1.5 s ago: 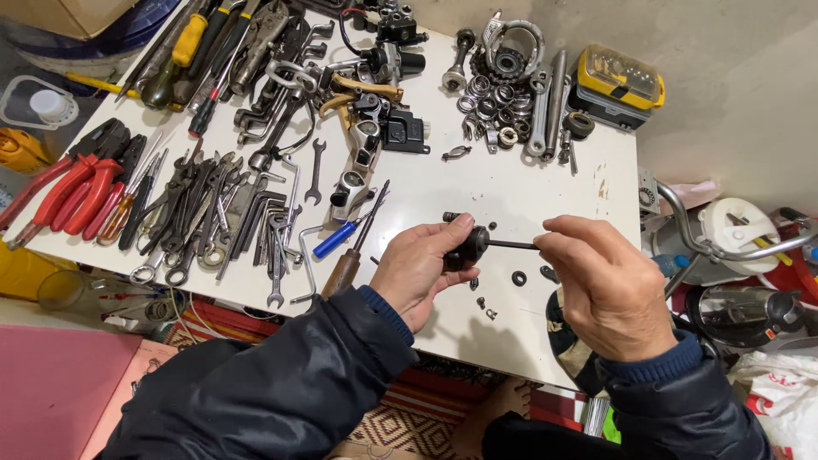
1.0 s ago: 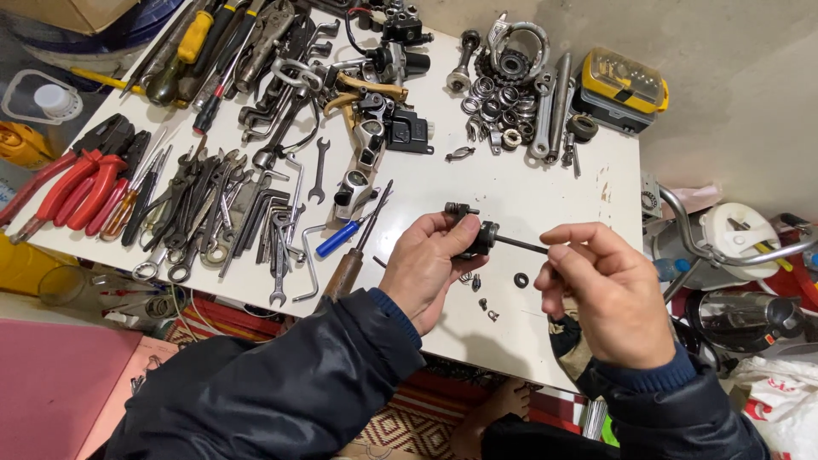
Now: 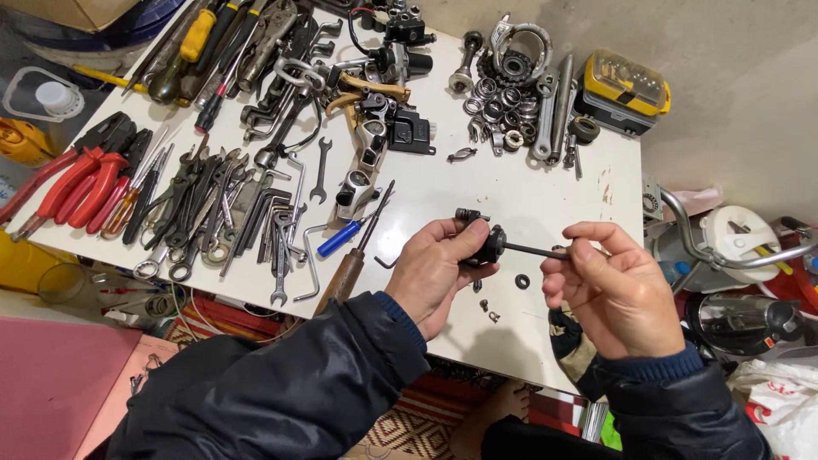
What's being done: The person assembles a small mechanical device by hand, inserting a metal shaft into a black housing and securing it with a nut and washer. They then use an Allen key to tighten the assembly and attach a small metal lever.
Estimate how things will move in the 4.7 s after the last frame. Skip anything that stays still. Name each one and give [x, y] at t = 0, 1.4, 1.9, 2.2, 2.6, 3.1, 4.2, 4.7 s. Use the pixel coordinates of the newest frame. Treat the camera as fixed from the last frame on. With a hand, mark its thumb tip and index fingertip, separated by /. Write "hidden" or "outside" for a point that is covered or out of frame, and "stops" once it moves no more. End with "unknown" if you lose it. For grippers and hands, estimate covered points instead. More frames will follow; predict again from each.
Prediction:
black metal housing: [483, 243] [483, 242] [486, 245] [488, 249] [492, 252] [495, 256] [498, 265] [499, 275]
large Allen key: [536, 252] [534, 248] [535, 250] [543, 251] [540, 256] [546, 258] [531, 260] [524, 272]
left hand: [482, 223]/[478, 227] [481, 225]/[476, 231] [485, 225]/[481, 232] [486, 225]/[486, 241] [491, 230]/[491, 243] [494, 238]/[487, 241] [500, 237]/[510, 245] [505, 250]/[521, 258]
right hand: [578, 248]/[569, 236] [567, 250]/[556, 242] [577, 263]/[560, 248] [572, 277]/[556, 241] [569, 269]/[558, 255] [591, 230]/[566, 257] [540, 264]/[532, 254] [567, 267]/[532, 261]

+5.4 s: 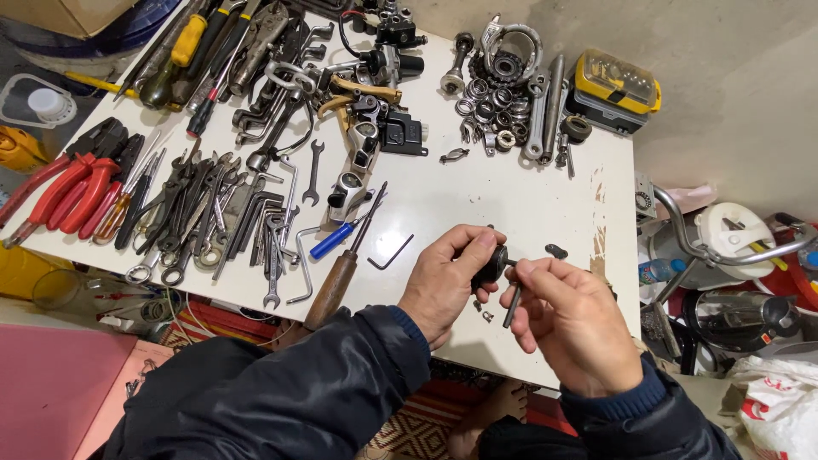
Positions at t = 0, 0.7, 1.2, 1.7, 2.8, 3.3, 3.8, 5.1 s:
black metal housing: [491, 264] [497, 270] [497, 278] [493, 260] [498, 275] [499, 282] [491, 261] [500, 275]
large Allen key: [514, 299] [523, 266] [521, 275] [518, 297] [521, 274] [522, 282] [514, 298] [523, 275]
left hand: [493, 237]/[503, 244] [498, 233]/[509, 252] [500, 243]/[505, 262] [493, 234]/[501, 236] [501, 242]/[508, 257] [503, 251]/[508, 266] [494, 240]/[497, 238] [501, 243]/[502, 258]
right hand: [522, 265]/[512, 277] [533, 271]/[528, 257] [542, 274]/[526, 266] [526, 264]/[520, 279] [538, 277]/[528, 260] [533, 283]/[529, 269] [523, 265]/[516, 281] [530, 279]/[530, 265]

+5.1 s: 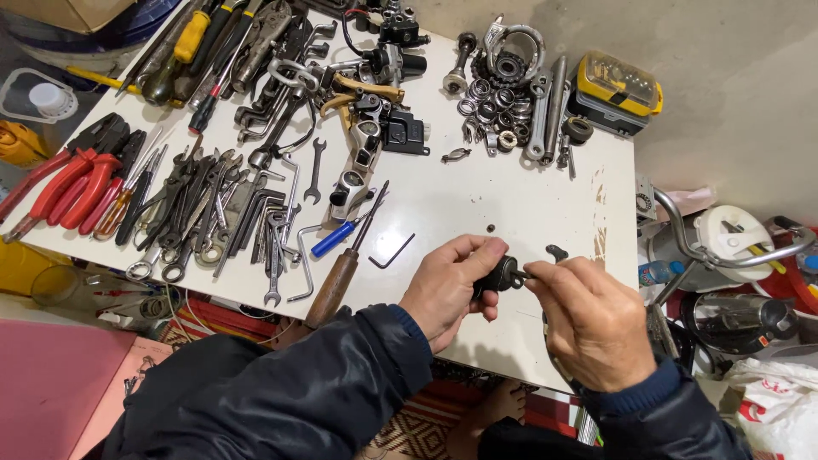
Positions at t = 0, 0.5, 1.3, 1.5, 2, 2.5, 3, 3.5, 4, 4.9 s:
black metal housing: [500, 275] [502, 263] [501, 272] [499, 283] [497, 268] [501, 257] [504, 270] [503, 276] [504, 257] [499, 281]
large Allen key: [523, 275] [529, 301] [525, 269] [521, 280] [518, 269] [566, 297] [529, 267] [529, 280] [532, 301] [522, 281]
left hand: [502, 243]/[502, 258] [506, 241]/[507, 239] [504, 241]/[515, 250] [506, 248]/[513, 264] [500, 241]/[503, 248] [498, 235]/[506, 233] [506, 235]/[511, 256] [509, 241]/[512, 256] [514, 244]/[502, 213] [509, 242]/[503, 261]
right hand: [530, 279]/[531, 265] [536, 271]/[528, 281] [538, 276]/[532, 262] [565, 280]/[529, 268] [526, 279]/[521, 284] [573, 264]/[569, 274] [539, 277]/[537, 263] [536, 281]/[535, 271] [542, 268]/[532, 283] [542, 282]/[528, 267]

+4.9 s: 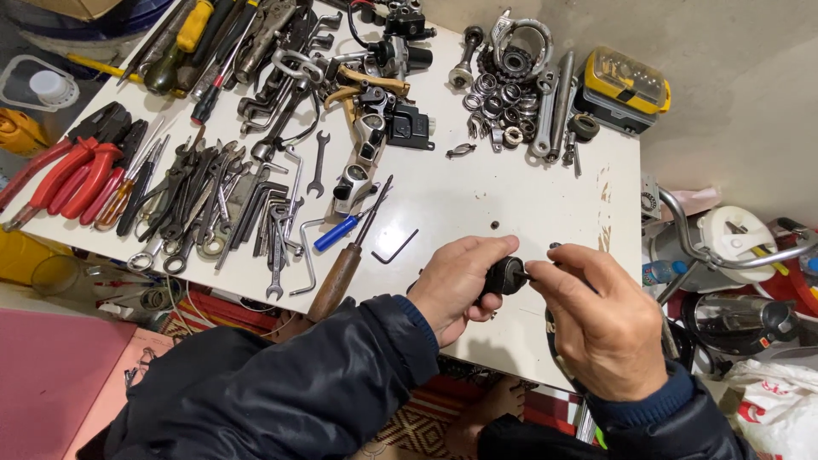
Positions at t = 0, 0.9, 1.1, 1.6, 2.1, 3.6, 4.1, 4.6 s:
black metal housing: [504, 276] [499, 258] [502, 265] [505, 280] [504, 280] [503, 289] [497, 280] [519, 269]
large Allen key: [527, 276] [517, 302] [535, 316] [526, 281] [522, 286] [522, 294] [514, 283] [549, 272]
left hand: [514, 237]/[507, 256] [500, 227]/[497, 221] [498, 227]/[498, 229] [514, 246]/[505, 262] [504, 249]/[504, 247] [507, 259]/[500, 272] [489, 247]/[491, 256] [503, 243]/[501, 239]
right hand: [547, 277]/[534, 262] [528, 270]/[512, 284] [547, 281]/[534, 293] [537, 287]/[533, 270] [528, 294]/[530, 284] [534, 297]/[529, 283] [518, 293]/[516, 295] [553, 281]/[541, 274]

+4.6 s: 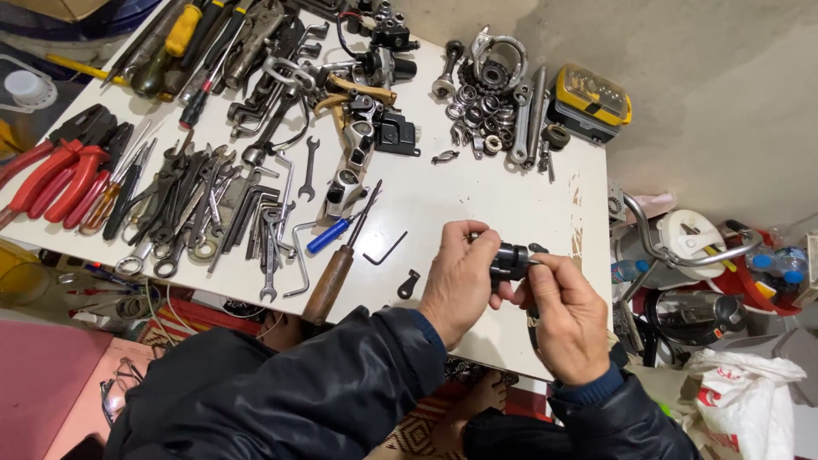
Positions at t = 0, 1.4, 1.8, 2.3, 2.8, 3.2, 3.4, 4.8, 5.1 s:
black metal housing: [507, 261] [502, 257] [499, 253] [512, 260] [504, 257] [519, 250] [521, 251] [494, 252] [492, 250]
large Allen key: [533, 263] [529, 261] [536, 273] [537, 273] [533, 269] [542, 269] [543, 269] [513, 287] [511, 289]
left hand: [493, 236]/[490, 234] [492, 233]/[494, 223] [484, 226]/[493, 224] [498, 239]/[495, 233] [485, 234]/[501, 227] [505, 240]/[521, 217] [510, 244]/[524, 218] [488, 236]/[494, 226] [486, 235]/[482, 225]
right hand: [536, 271]/[525, 266] [537, 266]/[523, 256] [557, 259]/[538, 254] [548, 266]/[532, 251] [539, 277]/[530, 252] [550, 276]/[542, 248] [549, 276]/[540, 248] [516, 294]/[517, 284] [522, 285]/[524, 275]

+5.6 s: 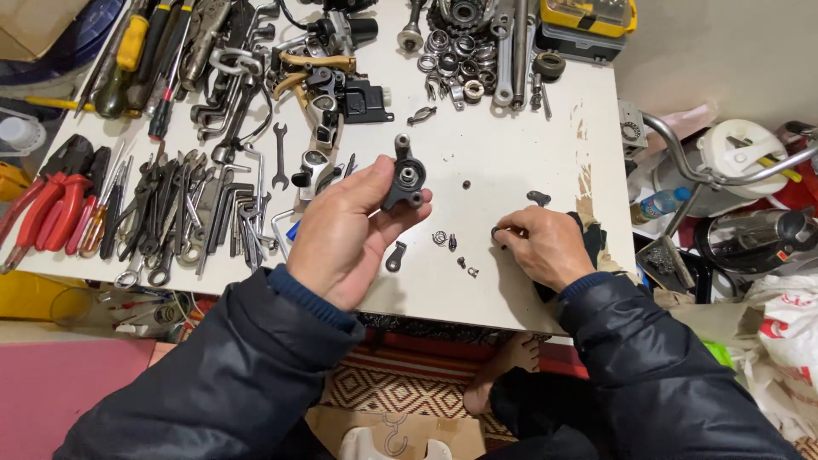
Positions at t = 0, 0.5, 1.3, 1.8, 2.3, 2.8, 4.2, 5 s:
black metal housing: [406, 176] [410, 214] [414, 224] [430, 227] [433, 230] [433, 232] [436, 231] [448, 256]
small coil spring: [440, 238] [431, 234] [413, 206] [412, 209] [408, 205] [403, 207] [423, 200] [455, 213]
left hand: [385, 157]/[405, 168] [398, 193]/[410, 203] [401, 202]/[405, 205] [412, 206]/[426, 207] [416, 209]/[432, 209] [418, 211]/[430, 211] [418, 210]/[437, 217] [437, 234]/[446, 242]
right hand: [499, 234]/[499, 227] [442, 240]/[446, 227] [445, 231]/[444, 207] [449, 233]/[447, 211] [443, 230]/[436, 212] [445, 230]/[434, 219] [459, 228]/[450, 217] [478, 262]/[475, 247]

